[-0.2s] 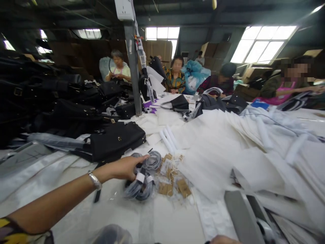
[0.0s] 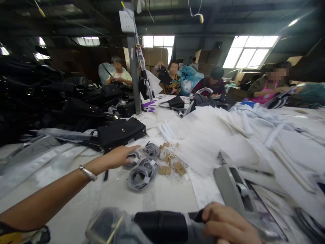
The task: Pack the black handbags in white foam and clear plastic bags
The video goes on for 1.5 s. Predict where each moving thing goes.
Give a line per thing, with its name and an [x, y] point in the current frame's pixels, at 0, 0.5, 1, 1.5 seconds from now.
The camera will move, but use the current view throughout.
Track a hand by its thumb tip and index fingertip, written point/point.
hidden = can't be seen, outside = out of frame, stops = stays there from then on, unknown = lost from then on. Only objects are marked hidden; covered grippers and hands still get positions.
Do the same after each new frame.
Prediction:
coiled strap in plastic: [132, 160] [136, 196] [134, 195] [131, 223]
left hand: [133, 163]/[140, 148] [153, 185]/[152, 175] [132, 186]/[137, 167] [124, 208]/[137, 174]

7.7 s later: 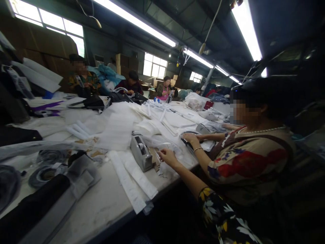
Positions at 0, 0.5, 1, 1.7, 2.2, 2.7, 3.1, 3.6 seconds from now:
brown cardboard strip: [158, 159] [155, 156] [150, 161] outside outside outside outside outside
right hand: [157, 152]/[158, 152] [154, 152]/[156, 151] [145, 153]/[146, 157] outside/[8, 227] outside outside outside outside

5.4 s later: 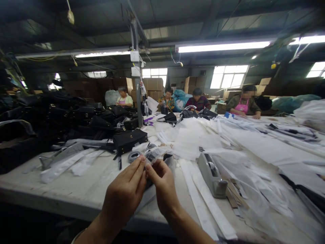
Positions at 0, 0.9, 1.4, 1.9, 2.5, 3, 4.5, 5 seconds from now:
black handbag with wrapped handle: [147, 190] [146, 185] [149, 186] [149, 183] [143, 191] [143, 192] [143, 189] [159, 183]
coiled strap in plastic: hidden [149, 161] [150, 162] [150, 160] hidden hidden [148, 174] hidden
piece of clear tape: hidden [217, 173] [224, 183] [220, 186] [147, 167] [146, 167] hidden hidden
left hand: [145, 176]/[147, 161] [144, 165]/[141, 161] [143, 165]/[139, 161] [144, 164]/[139, 160] [148, 170]/[147, 166] [146, 170]/[148, 166] [120, 183]/[127, 174] [136, 176]/[146, 180]
right hand: [149, 164]/[148, 167] [217, 172]/[219, 176] [228, 178]/[224, 179] [220, 189]/[219, 189] [148, 168]/[150, 179] [147, 169]/[151, 181] [166, 168]/[163, 164] unknown

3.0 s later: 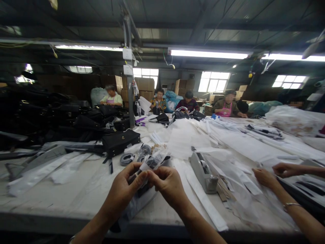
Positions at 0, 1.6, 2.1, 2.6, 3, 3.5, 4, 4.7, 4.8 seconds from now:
black handbag with wrapped handle: [142, 195] [141, 191] [155, 184] [165, 178] [156, 183] stops
paper hang tag with string: hidden hidden hidden [162, 152] [161, 148] [169, 138] [168, 145] [173, 143] [174, 144]
left hand: [147, 171]/[146, 168] [117, 187]/[123, 177] [133, 178]/[142, 182] [165, 148]/[164, 147] [166, 135]/[166, 137] [171, 125]/[169, 128] [167, 124]/[166, 128] [164, 125]/[164, 128] [168, 127]/[166, 128]
right hand: [147, 171]/[150, 183] [165, 168]/[161, 164] unknown

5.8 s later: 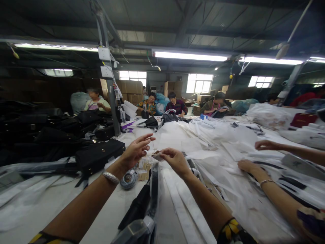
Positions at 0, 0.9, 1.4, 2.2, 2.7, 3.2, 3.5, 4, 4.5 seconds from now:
black handbag with wrapped handle: [140, 210] [140, 210] [140, 210] outside outside outside outside outside outside
paper hang tag with string: [158, 156] [160, 156] [158, 177] outside outside outside outside outside [118, 242]
left hand: [151, 142]/[152, 134] [157, 136]/[160, 133] [153, 137]/[158, 131] [118, 243]/[125, 236] [127, 242]/[134, 221] outside/[132, 225] [125, 234]/[123, 235] [89, 233]/[94, 231] outside/[117, 225]
right hand: [160, 154]/[160, 154] [156, 153]/[157, 140] [158, 163]/[152, 157] outside outside/[116, 220] outside/[108, 231] outside outside outside

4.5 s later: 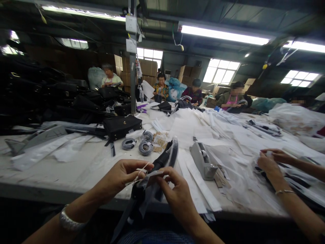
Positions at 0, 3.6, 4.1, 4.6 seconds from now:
right hand: [156, 178]/[155, 178] [154, 124]/[154, 124] [140, 119]/[140, 121] [147, 119]/[147, 118]

